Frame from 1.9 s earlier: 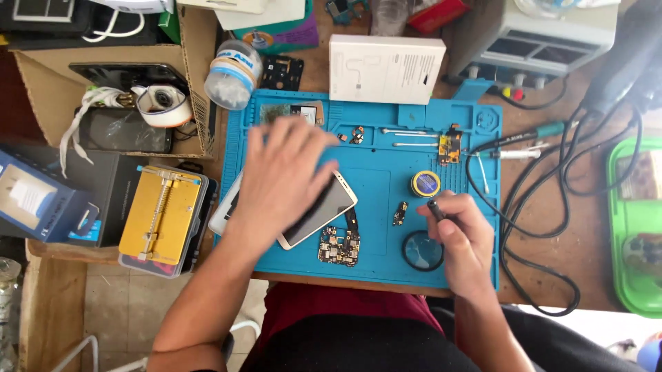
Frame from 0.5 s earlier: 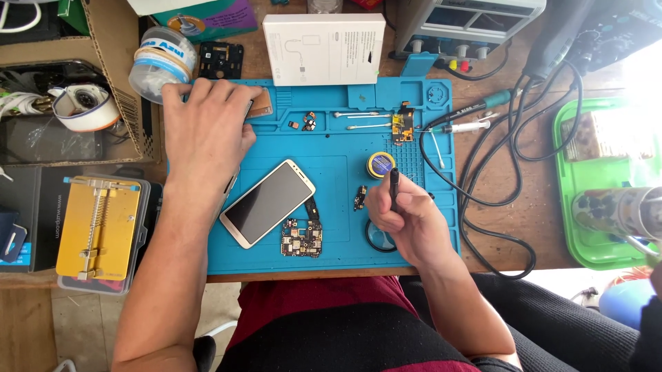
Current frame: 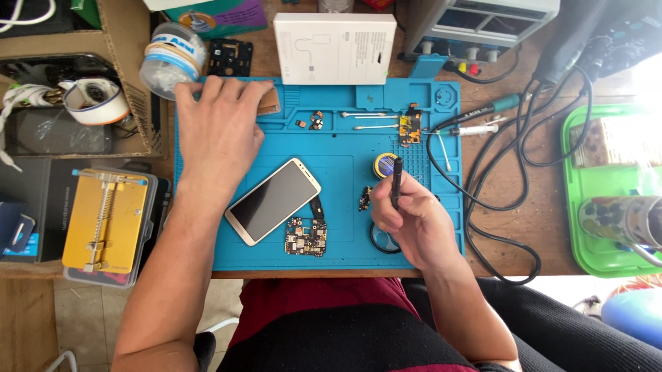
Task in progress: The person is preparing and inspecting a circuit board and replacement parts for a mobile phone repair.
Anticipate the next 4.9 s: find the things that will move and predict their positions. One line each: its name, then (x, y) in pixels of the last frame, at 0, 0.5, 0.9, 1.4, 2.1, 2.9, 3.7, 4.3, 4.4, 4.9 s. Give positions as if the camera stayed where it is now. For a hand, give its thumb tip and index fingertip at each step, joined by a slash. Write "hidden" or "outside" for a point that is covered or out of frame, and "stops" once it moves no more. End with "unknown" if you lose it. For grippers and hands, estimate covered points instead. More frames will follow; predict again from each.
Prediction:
small clear plastic blade case: (268, 101) (265, 102) (267, 103) (267, 110) (295, 159) (333, 223) (332, 231) (330, 225) stops
black craft knife handle: (396, 181) (402, 179) (395, 196) (378, 207) (374, 197) (369, 199) (367, 202) (365, 213) stops
left hand: (246, 129)/(263, 88) (245, 125)/(257, 86) (260, 116)/(257, 92) (261, 115)/(253, 94) (297, 160)/(282, 173) (313, 215)/(310, 230) (308, 217)/(306, 247) (305, 220)/(314, 247) stops
right hand: (399, 206)/(377, 197) (401, 209)/(381, 198) (413, 209)/(375, 205) (388, 221)/(361, 217) (358, 214)/(352, 189) (353, 214)/(353, 229) (349, 213)/(349, 240) (323, 264)/(335, 194) (327, 262)/(340, 195) (326, 261)/(337, 200)

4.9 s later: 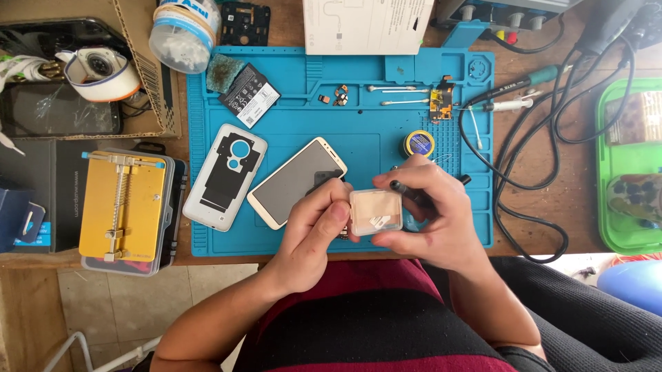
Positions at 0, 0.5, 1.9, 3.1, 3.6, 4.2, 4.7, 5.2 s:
small clear plastic blade case: (374, 211) (375, 206) (374, 214) (373, 219) (366, 222) (365, 219) stops
orange-brown paper sheet: hidden (356, 204) (362, 207) (362, 215) (355, 212) (356, 210) (349, 216) (350, 219)
left hand: (345, 205)/(353, 235) (341, 200)/(343, 222) (354, 221)/(358, 195) (334, 219)/(348, 205) (332, 214)/(357, 194) (339, 210)/(339, 201) (334, 193)/(328, 196) (322, 193)/(333, 195)
right hand: (367, 245)/(377, 180) (382, 237)/(386, 181) (382, 246)/(387, 192) (384, 250)/(390, 194) (378, 254)/(385, 198) (371, 248)/(380, 195) (373, 247)/(384, 194) (375, 251)/(388, 195)

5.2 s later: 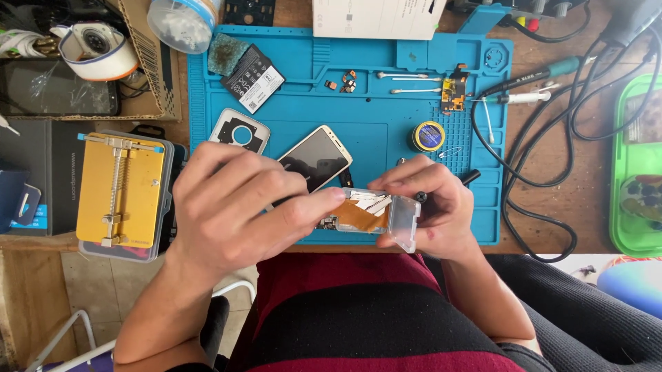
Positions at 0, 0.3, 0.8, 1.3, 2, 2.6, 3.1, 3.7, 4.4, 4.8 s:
black craft knife handle: (422, 198) (425, 204) (419, 218) (420, 218) (421, 217) (423, 215) (420, 216) (423, 214) (426, 214) (420, 217)
orange-brown paper sheet: (357, 217) (354, 229) (372, 246) (377, 254) (373, 258) (376, 257) (375, 258) (339, 225) (313, 163) (313, 163)
left hand: (328, 189)/(339, 191) (315, 206)/(335, 204) (353, 232)/(352, 229) (354, 246)/(362, 235) (358, 254)/(361, 242) (362, 250)/(360, 241) (363, 252)/(358, 245) (317, 217)/(321, 211) (340, 236)/(330, 197) (346, 219)/(342, 220)

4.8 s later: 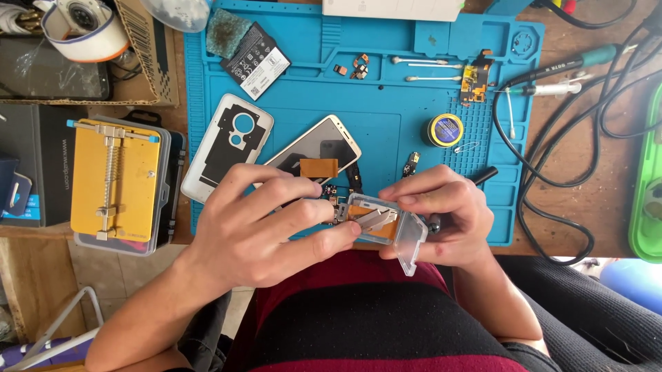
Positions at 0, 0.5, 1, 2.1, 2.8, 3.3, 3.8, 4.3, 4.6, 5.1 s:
small clear plastic blade case: (383, 223) (382, 224) (381, 220) (389, 221) (387, 219) (389, 220) (386, 220) (380, 218) (378, 226) (372, 238)
black craft knife handle: (434, 222) (434, 222) (430, 224) (439, 223) (435, 224) (442, 225) (434, 220) (429, 221) (426, 221) (415, 221)
left hand: (355, 226)/(351, 227) (362, 222)/(357, 223) (350, 190)/(333, 212) (359, 194)/(339, 209) (356, 185)/(342, 207) (363, 228)/(354, 199) (359, 228)/(354, 212) (357, 225)/(347, 208) (365, 202)/(354, 195) (379, 219)/(373, 187)
right hand: (382, 257)/(408, 205) (381, 258)/(407, 205) (378, 256)/(406, 205) (382, 255)/(414, 205) (376, 252)/(410, 205) (380, 252)/(416, 204) (376, 249)/(411, 201) (373, 249)/(407, 203) (378, 255)/(401, 203) (374, 261)/(387, 209)

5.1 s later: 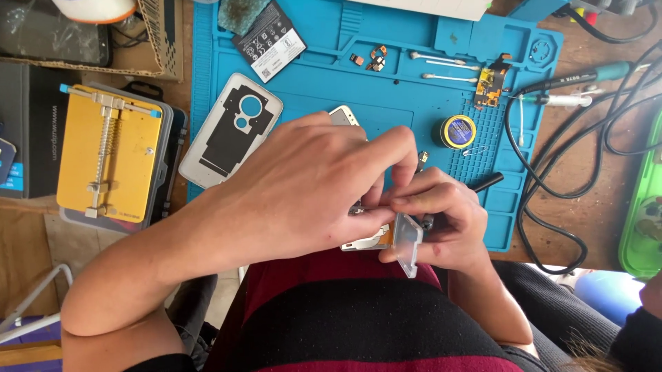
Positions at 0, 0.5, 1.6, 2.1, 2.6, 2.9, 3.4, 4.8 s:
small clear plastic blade case: (381, 235) (379, 234) (377, 229) (385, 231) (382, 232) (383, 233) (382, 231) (385, 207)
black craft knife handle: (427, 221) (423, 221) (424, 226) (424, 225) (423, 225) (422, 224) (420, 223) (491, 246)
left hand: (395, 216)/(394, 183) (384, 215)/(389, 190) (375, 217)/(385, 194) (384, 224)/(389, 193) (374, 218)/(387, 194) (383, 219)/(388, 194) (380, 224)/(390, 192) (383, 230)/(372, 184)
right hand: (381, 258)/(400, 207) (381, 258)/(395, 205) (378, 259)/(395, 208) (378, 257)/(399, 209) (376, 256)/(398, 208) (376, 255)/(397, 208) (374, 253)/(397, 206) (429, 228)/(454, 218)

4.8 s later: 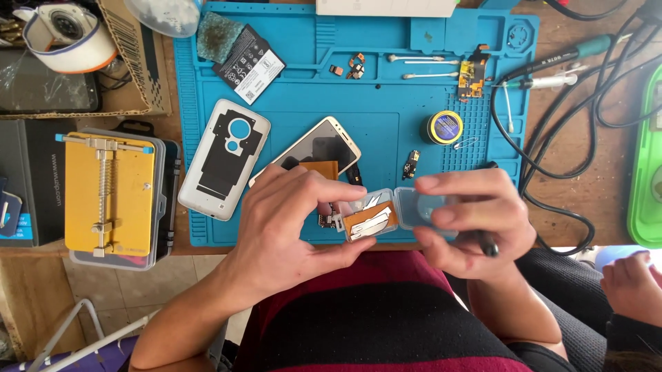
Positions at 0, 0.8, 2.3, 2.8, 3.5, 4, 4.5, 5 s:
small clear plastic blade case: (374, 215) (383, 200) (387, 217) (397, 216) (393, 218) (394, 226) (397, 231) (400, 231)
black craft knife handle: (483, 241) (423, 270) (405, 252) (496, 255) (498, 230) (468, 254) (477, 263) (469, 260)
left hand: (376, 237)/(358, 194) (386, 216)/(361, 188) (399, 235)/(382, 198) (395, 240)/(375, 197) (394, 241)/(375, 199) (397, 245)/(379, 205) (399, 256)/(383, 210) (402, 255)/(388, 211)
right hand: (421, 229)/(444, 217) (385, 232)/(393, 218) (406, 202)/(427, 220) (445, 217)/(466, 211) (450, 227)/(450, 224) (452, 239)/(430, 229) (459, 241)/(432, 234) (458, 240)/(428, 232)

